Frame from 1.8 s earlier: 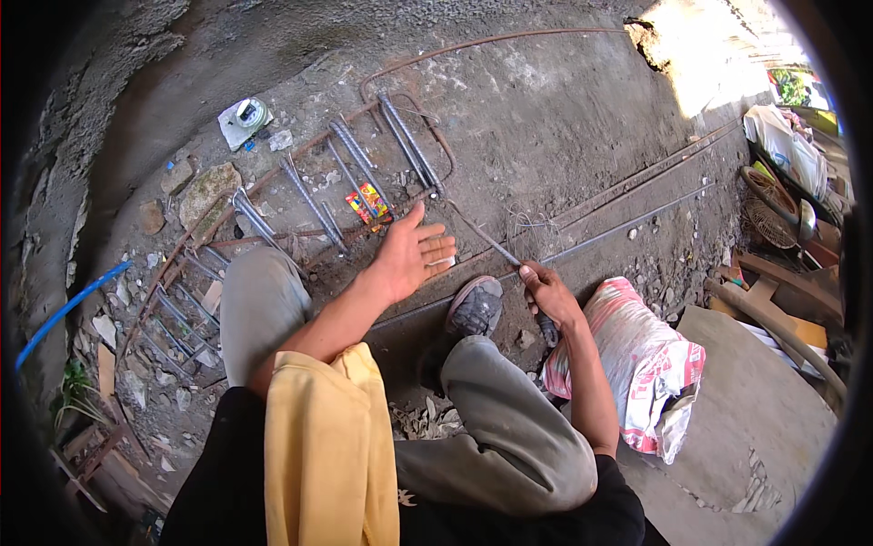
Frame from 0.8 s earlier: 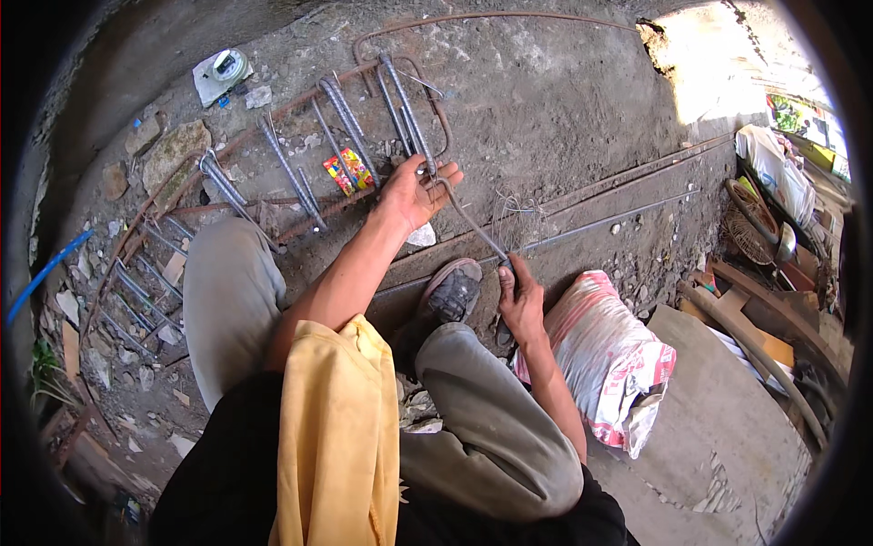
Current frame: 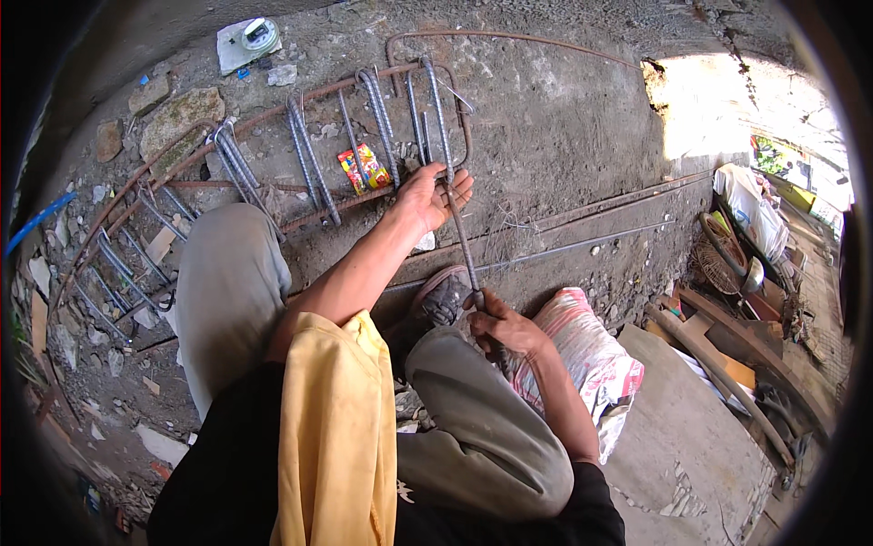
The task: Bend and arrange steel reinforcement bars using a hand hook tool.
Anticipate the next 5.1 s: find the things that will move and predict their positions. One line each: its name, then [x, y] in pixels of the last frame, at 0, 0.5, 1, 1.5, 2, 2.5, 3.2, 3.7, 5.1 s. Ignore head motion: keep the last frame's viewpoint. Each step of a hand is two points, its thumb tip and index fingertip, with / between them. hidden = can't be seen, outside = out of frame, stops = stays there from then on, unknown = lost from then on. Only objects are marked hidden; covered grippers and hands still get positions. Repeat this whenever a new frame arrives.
steel hook tool with dark handle: [472, 273] [481, 266] [483, 278] [502, 250] [459, 284] [463, 261] [530, 215] [517, 218] [507, 241]
left hand: [440, 163]/[449, 169] [435, 163]/[447, 169] [441, 163]/[456, 171] [441, 165]/[458, 177] [434, 165]/[446, 177] [434, 166]/[447, 178] [431, 161]/[452, 174] [453, 210]/[435, 186] [421, 201]/[422, 146]
right hand: [471, 324]/[468, 311] [503, 312]/[512, 304] [471, 317]/[485, 326] [522, 274]/[509, 291] [452, 324]/[454, 328] [468, 321]/[481, 307] [558, 234]/[572, 240] [549, 237]/[544, 249] [522, 259]/[509, 270]

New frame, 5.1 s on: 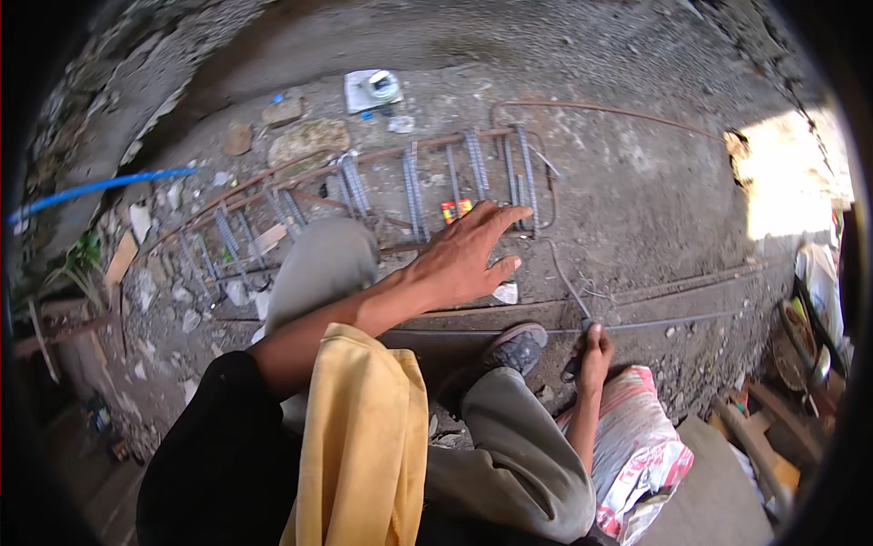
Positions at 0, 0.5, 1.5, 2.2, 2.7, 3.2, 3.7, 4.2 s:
steel hook tool with dark handle: [582, 307] [638, 308] [510, 328] stops
rebar cage with stirrups: [366, 202] [374, 209] [371, 210] [545, 159] [529, 153] [531, 155] [538, 152] [531, 140]
thin piece of tie wire: hidden hidden hidden hidden hidden hidden [603, 271] [673, 265]
left hand: [503, 251]/[508, 203] [226, 273]/[221, 275] [215, 276]/[214, 271] [387, 194]/[388, 183] [375, 189]/[371, 181] [367, 179]/[372, 187] [359, 178]/[341, 190] [354, 179]/[344, 189]
right hand: [594, 327]/[581, 336] [642, 336]/[626, 340] [550, 178]/[547, 181] [707, 197]/[707, 198] [694, 180]/[701, 170] [576, 218]/[578, 208] [612, 264]/[617, 261] [692, 254]/[680, 254]

